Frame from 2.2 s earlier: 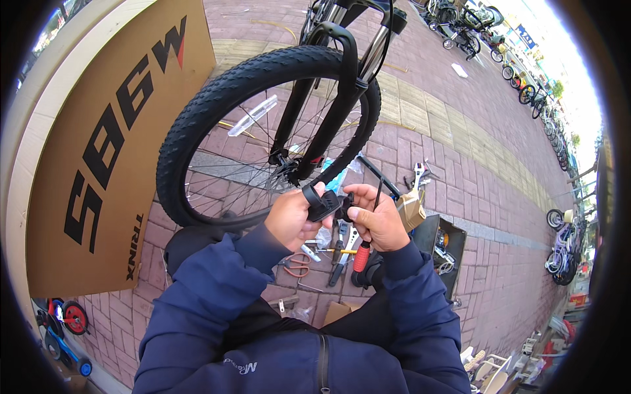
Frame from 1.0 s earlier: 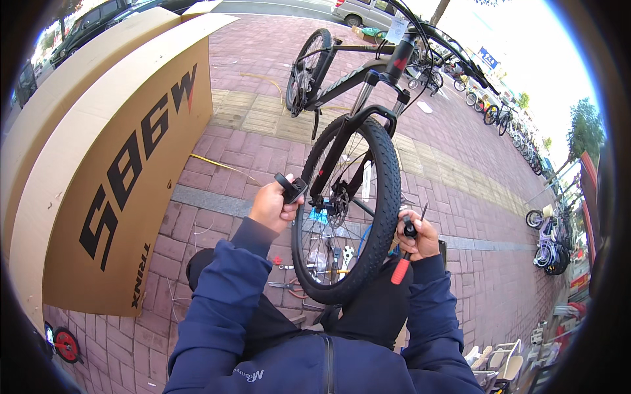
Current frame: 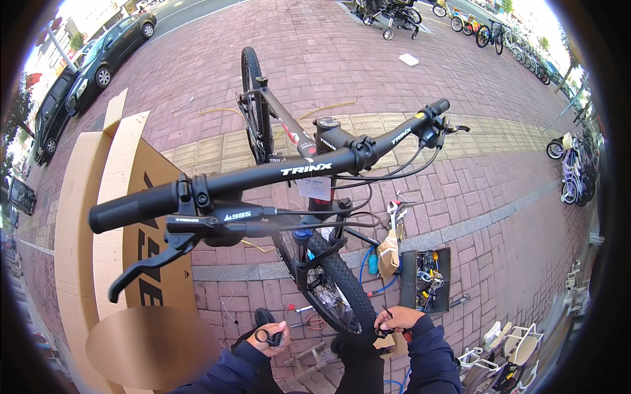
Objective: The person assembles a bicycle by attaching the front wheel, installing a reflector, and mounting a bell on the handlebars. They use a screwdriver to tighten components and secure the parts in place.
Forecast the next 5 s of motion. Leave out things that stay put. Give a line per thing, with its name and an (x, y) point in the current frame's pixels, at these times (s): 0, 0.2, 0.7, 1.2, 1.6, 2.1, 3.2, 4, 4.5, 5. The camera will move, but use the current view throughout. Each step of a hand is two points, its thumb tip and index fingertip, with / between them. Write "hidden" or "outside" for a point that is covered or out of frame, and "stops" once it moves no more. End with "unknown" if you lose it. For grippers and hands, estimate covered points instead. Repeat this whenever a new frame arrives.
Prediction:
black reflector with ring clamp: (270, 338) (246, 356) outside (288, 216) (304, 203) (290, 211) (281, 220) (276, 207) (235, 165) (190, 229)
small black bicycle bell: (382, 332) (381, 337) (416, 307) (356, 184) (354, 180) (344, 197) (341, 207) (345, 201) (340, 201) (329, 195)
red-handled screwdriver: (387, 327) (403, 345) (447, 344) (402, 261) (378, 274) (383, 272) (388, 283) (385, 280) (387, 283) (276, 317)
left hand: (282, 321)/(282, 337) (262, 337)/(260, 354) (76, 360)/(162, 353) (327, 182)/(328, 185) (335, 177)/(336, 184) (315, 192)/(316, 192) (313, 212)/(315, 214) (308, 191)/(326, 186) (269, 122)/(289, 128) (218, 137)/(249, 191)
right hand: (380, 328)/(375, 328) (379, 334)/(372, 332) (425, 302)/(411, 290) (349, 199)/(357, 174) (367, 169)/(351, 171) (342, 195)/(339, 196) (324, 216)/(346, 216) (337, 214)/(340, 195) (353, 197)/(353, 192) (215, 309)/(238, 209)

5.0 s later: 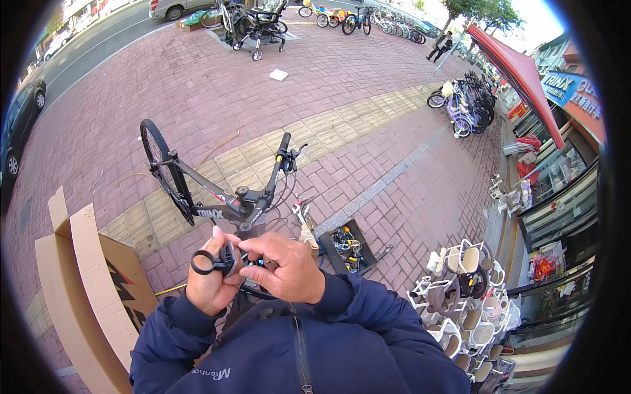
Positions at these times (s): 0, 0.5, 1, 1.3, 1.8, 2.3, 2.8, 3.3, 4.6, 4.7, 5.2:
black reflector with ring clamp: (217, 261) (224, 282) (206, 296) (194, 265) (218, 262) (200, 249) (201, 249) (201, 251) (207, 261) stops
small black bicycle bell: (252, 228) (245, 229) (245, 229) (245, 229) (241, 229) (228, 226) (227, 226) (227, 226) (226, 230) stops
red-handled screwdriver: (258, 263) (256, 290) (308, 273) (301, 267) (300, 259) (264, 238) (260, 234) (259, 233) (254, 240) stops
left hand: (211, 226)/(231, 240) (210, 252)/(235, 274) (192, 263)/(214, 280) (204, 233)/(211, 232) (238, 243)/(234, 228) (226, 230)/(229, 236) (227, 230)/(231, 235) (226, 231)/(230, 236) (227, 238)/(236, 229) stops
right hand: (244, 272)/(241, 244) (249, 287)/(244, 272) (277, 275)/(271, 267) (279, 266)/(279, 262) (278, 256)/(275, 251) (252, 244)/(252, 238) stops

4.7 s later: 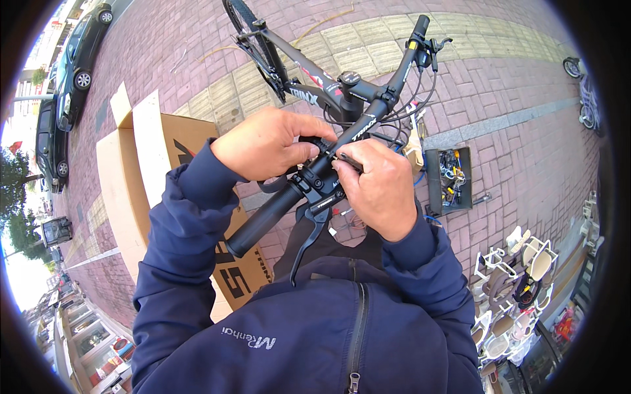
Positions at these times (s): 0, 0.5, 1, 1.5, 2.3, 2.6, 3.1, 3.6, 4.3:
black reflector with ring clamp: (273, 182) (278, 185) (279, 185) (279, 186) (280, 187) (280, 186) (285, 184) stops
red-handled screwdriver: (352, 164) (350, 167) (351, 166) (351, 165) (352, 163) (356, 159) (393, 267) (389, 227) (401, 226)
right hand: (341, 164)/(346, 155) (341, 164)/(344, 158) (342, 163)/(346, 157) (341, 163)/(344, 156) (341, 164)/(345, 155) (345, 156)/(351, 153) (379, 277)/(382, 245) (386, 243)/(387, 206) (407, 240)/(410, 206)

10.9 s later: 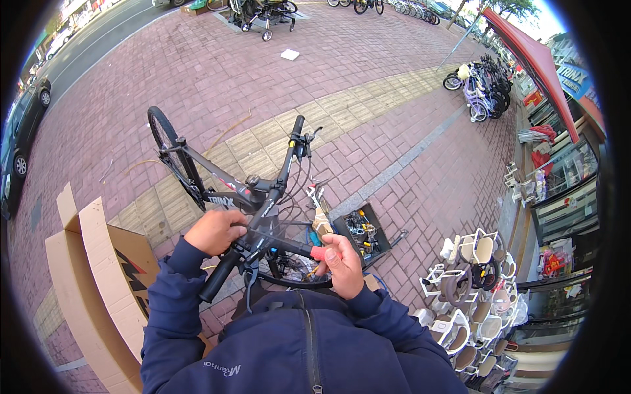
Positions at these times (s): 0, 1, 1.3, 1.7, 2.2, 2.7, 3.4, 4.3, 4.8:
left hand: (243, 231)/(244, 225) (244, 230)/(247, 224) (242, 231)/(247, 223) (243, 231)/(248, 223) (242, 229)/(249, 221) (244, 225)/(242, 212) unknown
right hand: (324, 248)/(324, 238) (329, 249)/(329, 241) (326, 251)/(328, 241) (332, 249)/(327, 242) (318, 266)/(322, 253) (327, 254)/(318, 252) (325, 251)/(322, 244) (323, 259)/(325, 245) (326, 251)/(320, 245)

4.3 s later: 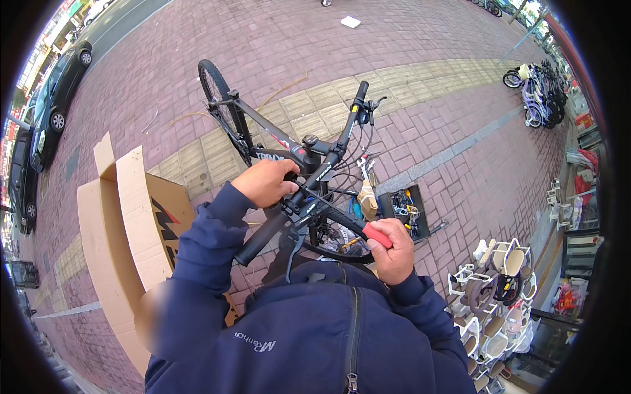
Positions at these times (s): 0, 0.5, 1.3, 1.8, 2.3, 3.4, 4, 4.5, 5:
black reflector with ring clamp: hidden hidden (269, 193) (271, 194) hidden (264, 208) (265, 210) (251, 202) (304, 209)
small black bicycle bell: (292, 178) (292, 178) (299, 181) hidden hidden (309, 183) (309, 186) (308, 185) hidden
red-handled screwdriver: (361, 227) (362, 225) (364, 228) (378, 232) (376, 232) (371, 241) (373, 239) (375, 237) (400, 234)
left hand: (296, 187)/(296, 173) (295, 187)/(294, 173) (303, 182)/(297, 188) (303, 187)/(289, 190) (310, 198)/(305, 193) (287, 194)/(298, 180) (295, 200)/(290, 194) (275, 193)/(271, 182) (325, 168)/(331, 181)
right hand: (373, 235)/(377, 221) (376, 228)/(371, 220) (377, 231)/(367, 224) (389, 236)/(379, 232) (386, 236)/(376, 233) (379, 240)/(370, 235) (381, 239)/(373, 234) (383, 237)/(374, 234) (387, 251)/(382, 233)

